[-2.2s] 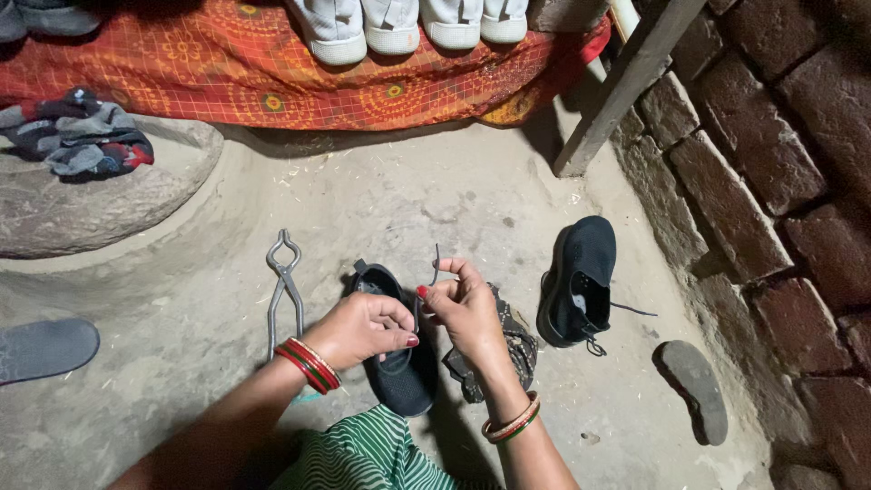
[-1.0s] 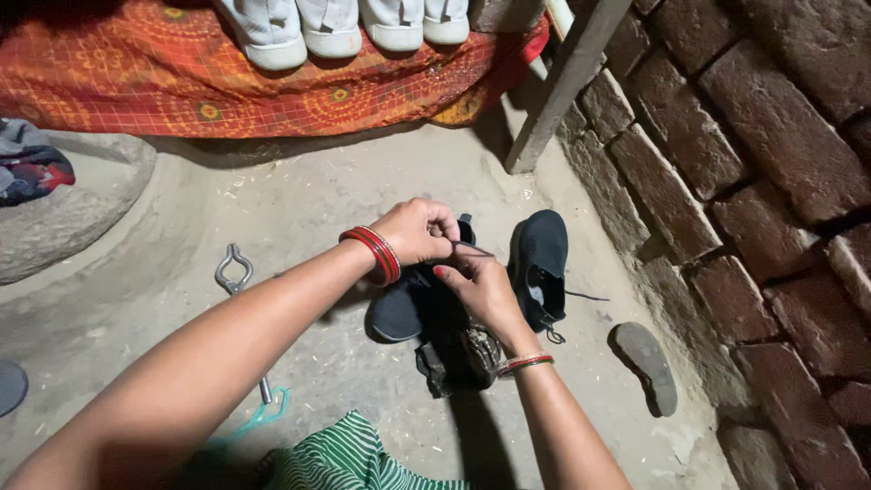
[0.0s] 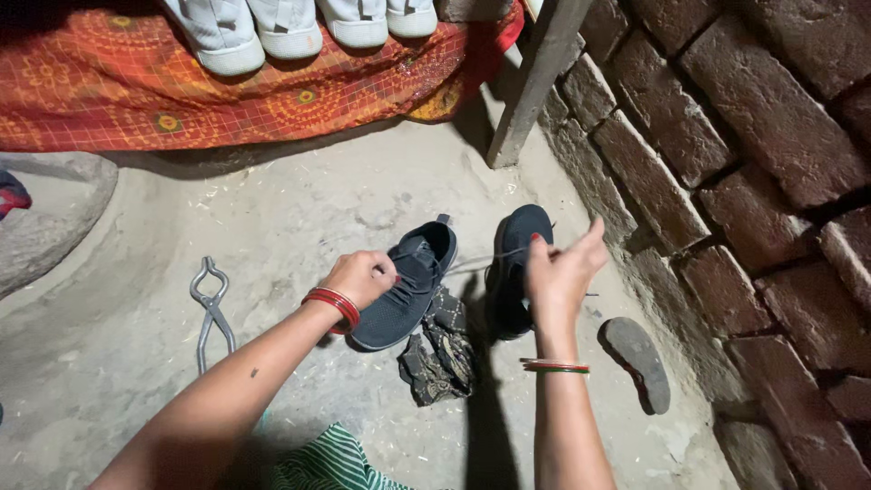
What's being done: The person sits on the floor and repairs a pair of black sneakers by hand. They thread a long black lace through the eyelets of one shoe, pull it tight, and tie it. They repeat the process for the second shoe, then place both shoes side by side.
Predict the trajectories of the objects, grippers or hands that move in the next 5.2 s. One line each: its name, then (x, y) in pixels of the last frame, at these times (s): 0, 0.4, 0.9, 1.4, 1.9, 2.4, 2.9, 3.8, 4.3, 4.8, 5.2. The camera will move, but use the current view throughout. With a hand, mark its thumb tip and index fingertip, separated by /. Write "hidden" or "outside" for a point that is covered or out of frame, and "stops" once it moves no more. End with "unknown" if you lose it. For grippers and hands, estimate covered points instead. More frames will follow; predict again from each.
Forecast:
left hand: (391, 275)/(392, 275) (389, 271)/(389, 260) (415, 289)/(424, 280) (401, 227)/(410, 230) (396, 294)/(394, 274) (400, 274)/(397, 280) (383, 260)/(393, 265) (403, 285)/(409, 283) (409, 274)/(397, 290) (393, 260)/(393, 271) (378, 256)/(377, 257)
right hand: (544, 238)/(602, 218) (445, 289)/(442, 266) (419, 286)/(413, 269) (407, 290)/(402, 279) (369, 344)/(378, 345) (436, 336)/(435, 331) (449, 308)/(456, 302) (435, 278)/(432, 265) (408, 286)/(403, 281) (440, 280)/(440, 268) (492, 296)/(493, 295)

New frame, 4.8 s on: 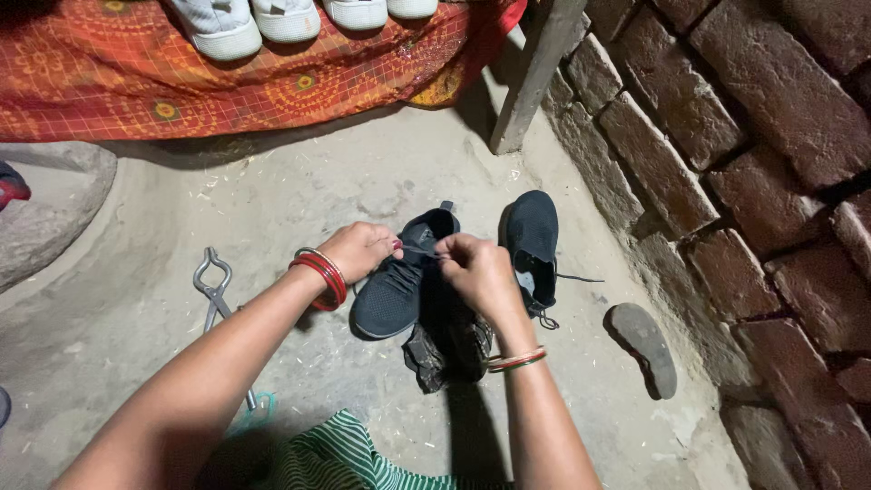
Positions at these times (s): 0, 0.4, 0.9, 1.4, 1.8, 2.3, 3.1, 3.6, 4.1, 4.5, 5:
left hand: (395, 244)/(395, 255) (379, 240)/(379, 241) (380, 256)/(383, 246) (394, 253)/(393, 249) (384, 247)/(387, 246) (380, 252)/(377, 253) (394, 248)/(395, 254) (414, 250)/(411, 253) (407, 238)/(402, 240) (413, 262)/(405, 257) (412, 265)/(412, 257)
right hand: (443, 263)/(442, 251) (495, 279)/(496, 279) (450, 290)/(462, 278) (420, 281)/(437, 276) (429, 283)/(443, 281) (444, 280)/(448, 273) (443, 272)/(445, 266) (439, 275)/(445, 276) (445, 278)/(450, 281) (448, 274)/(446, 282) (422, 262)/(418, 268)

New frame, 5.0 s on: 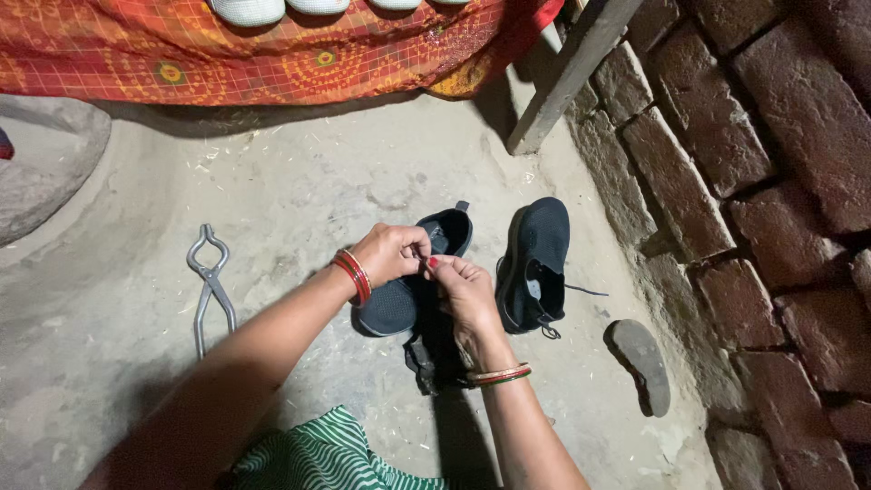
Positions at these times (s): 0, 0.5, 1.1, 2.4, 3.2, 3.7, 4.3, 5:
left hand: (421, 263)/(421, 255) (419, 259)/(419, 247) (412, 254)/(410, 238) (414, 260)/(414, 253) (405, 261)/(399, 258) (401, 269)/(394, 259) (409, 268)/(403, 263) (400, 266)/(392, 266)
right hand: (433, 263)/(428, 269) (442, 261)/(438, 250) (424, 259)/(427, 253) (432, 266)/(425, 269) (449, 260)/(451, 254) (440, 267)/(448, 258) (437, 264)/(443, 260) (449, 269)/(455, 263)

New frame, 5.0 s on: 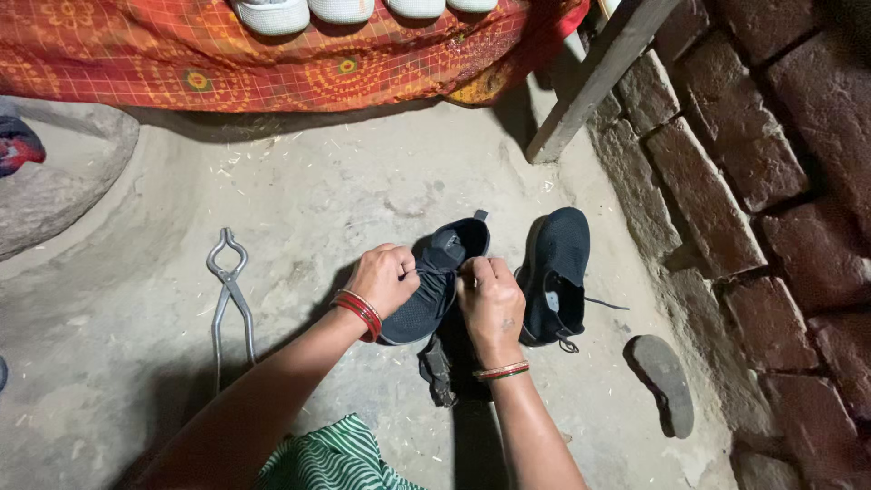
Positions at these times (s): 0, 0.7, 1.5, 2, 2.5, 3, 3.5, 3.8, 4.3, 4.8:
left hand: (414, 271)/(406, 271) (402, 271)/(398, 269) (412, 273)/(407, 270) (405, 268)/(400, 269) (398, 264)/(394, 264) (377, 298)/(365, 298) (420, 283)/(404, 260) (414, 276)/(417, 262) (426, 255)/(425, 266) (434, 268)/(439, 261)
right hand: (463, 276)/(470, 270) (472, 273)/(475, 266) (466, 271)/(467, 267) (481, 272)/(484, 273) (489, 274)/(495, 278) (507, 264)/(504, 250) (454, 290)/(468, 269) (460, 284)/(464, 271) (463, 284)/(469, 281) (468, 278)/(468, 267)

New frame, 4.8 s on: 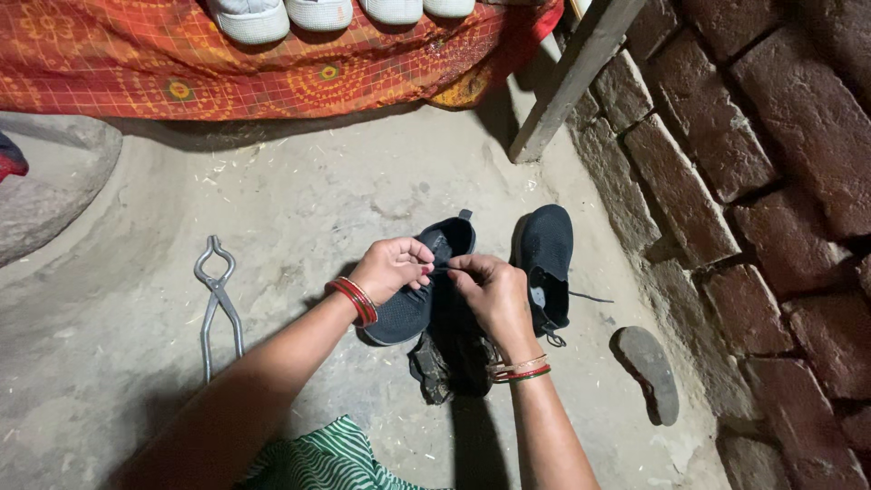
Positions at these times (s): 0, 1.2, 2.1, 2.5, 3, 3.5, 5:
left hand: (424, 266)/(428, 260) (427, 264)/(428, 260) (427, 266)/(412, 233) (420, 265)/(412, 233) (418, 269)/(416, 262) (416, 265)/(415, 261) (411, 276)/(408, 273)
right hand: (456, 274)/(456, 263) (434, 276)/(436, 264) (439, 263)/(443, 261) (433, 268)/(435, 257) (435, 266)/(435, 257) (435, 266)/(432, 259) (433, 276)/(426, 275)

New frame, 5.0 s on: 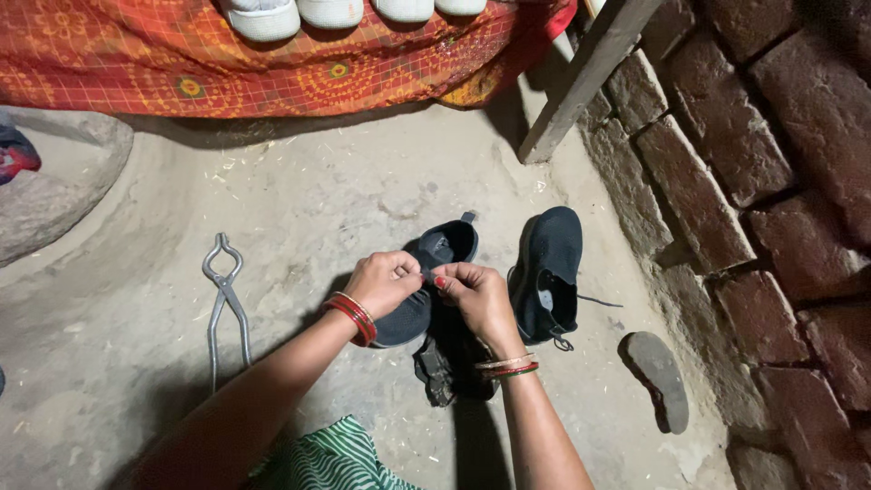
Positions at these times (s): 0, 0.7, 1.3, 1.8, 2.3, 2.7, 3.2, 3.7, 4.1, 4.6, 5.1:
black lace-up sneaker: (423, 283) (422, 284) (425, 280) (427, 298) (427, 299) (425, 298) (412, 283) (405, 291) (409, 291) (374, 275) (364, 242)
left hand: (418, 279)/(414, 276) (405, 283)/(398, 285) (424, 281)/(407, 280) (436, 296)/(420, 305) (430, 314)/(418, 319) (388, 305)/(376, 298) (328, 287)/(327, 266) (340, 299)/(325, 268) (354, 313)/(327, 281) (375, 314)/(335, 271) (346, 255)/(344, 219)
right hand: (439, 280)/(433, 279) (453, 274)/(459, 264) (434, 275)/(442, 268) (452, 267)/(459, 269) (451, 274)/(459, 276) (481, 285)/(459, 250) (447, 283)/(450, 274) (460, 275)/(475, 252) (475, 279)/(475, 267) (452, 275)/(452, 278) (587, 299)/(590, 291)

